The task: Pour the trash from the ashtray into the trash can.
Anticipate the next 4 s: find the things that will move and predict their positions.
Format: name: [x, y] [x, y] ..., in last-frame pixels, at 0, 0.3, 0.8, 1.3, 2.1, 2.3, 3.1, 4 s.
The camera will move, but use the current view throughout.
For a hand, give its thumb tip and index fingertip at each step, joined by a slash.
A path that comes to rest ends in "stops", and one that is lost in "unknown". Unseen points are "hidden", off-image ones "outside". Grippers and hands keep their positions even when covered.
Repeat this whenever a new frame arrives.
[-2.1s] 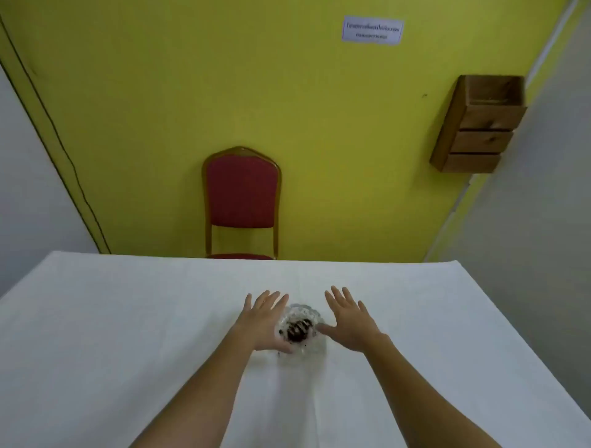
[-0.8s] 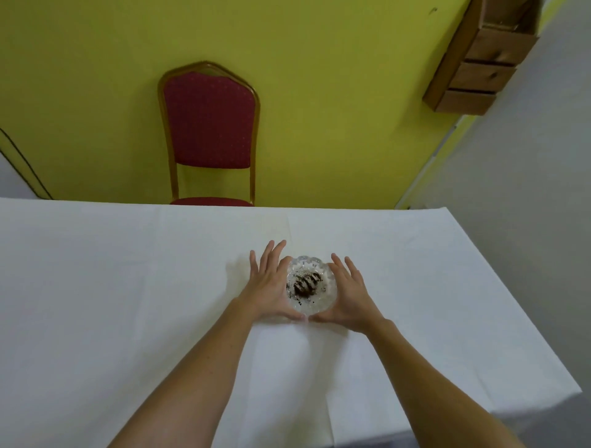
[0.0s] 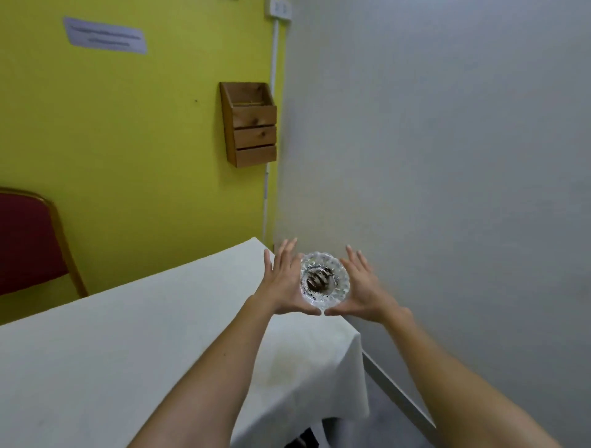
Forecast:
clear glass ashtray: [323, 280] [397, 291] [410, 276] [374, 265] [345, 276] [335, 287] [324, 301] [332, 312]
left hand: [322, 313]/[301, 253] [395, 322]/[371, 264] [411, 300]/[390, 260] [383, 281]/[354, 259] [350, 290]/[321, 275] [332, 312]/[308, 301] [322, 321]/[297, 317] [323, 320]/[298, 317]
right hand: [322, 313]/[339, 255] [395, 321]/[411, 268] [415, 301]/[413, 264] [383, 278]/[374, 256] [348, 270]/[343, 270] [339, 285]/[337, 284] [327, 299]/[322, 295] [335, 311]/[330, 310]

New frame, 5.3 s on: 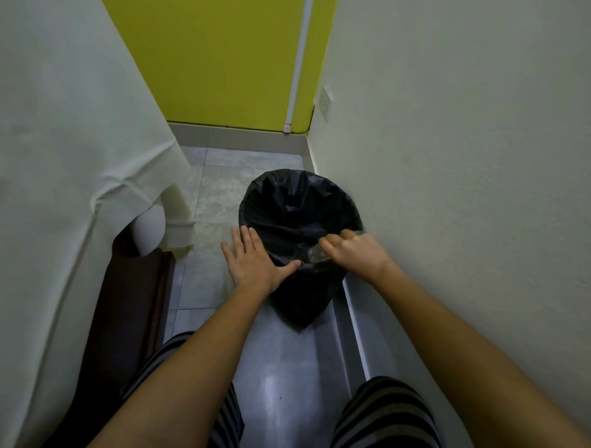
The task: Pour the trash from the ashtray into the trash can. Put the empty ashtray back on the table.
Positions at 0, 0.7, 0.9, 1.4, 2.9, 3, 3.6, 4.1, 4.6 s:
clear glass ashtray: [330, 250] [334, 239] [329, 245] [329, 245] [328, 223] [325, 225] [340, 145] hidden hidden
left hand: [299, 260]/[247, 226] [301, 258]/[246, 227] [302, 258]/[246, 227] [303, 258]/[247, 227] [328, 257]/[292, 197] [327, 261]/[295, 199] [343, 187]/[295, 116] unknown
right hand: [344, 257]/[334, 249] [347, 249]/[339, 238] [345, 249]/[336, 242] [344, 251]/[336, 243] [334, 220]/[339, 213] [330, 222]/[333, 215] [357, 183]/[358, 110] unknown

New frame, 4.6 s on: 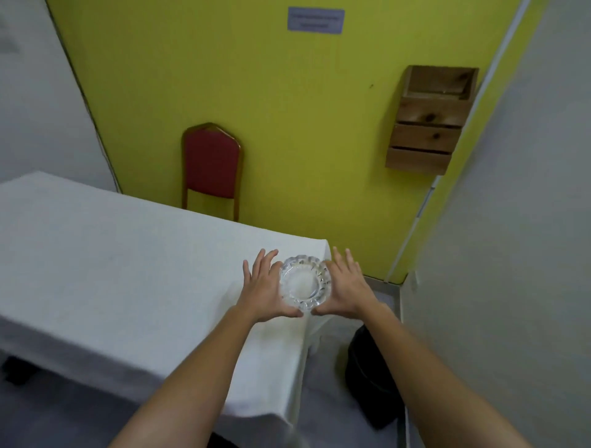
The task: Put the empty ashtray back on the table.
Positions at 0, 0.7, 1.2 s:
clear glass ashtray: [305, 282] [122, 278] [111, 264]
left hand: [303, 312]/[282, 261] [114, 308]/[101, 261] [99, 286]/[97, 249]
right hand: [310, 311]/[324, 258] [119, 307]/[147, 254] [104, 285]/[136, 247]

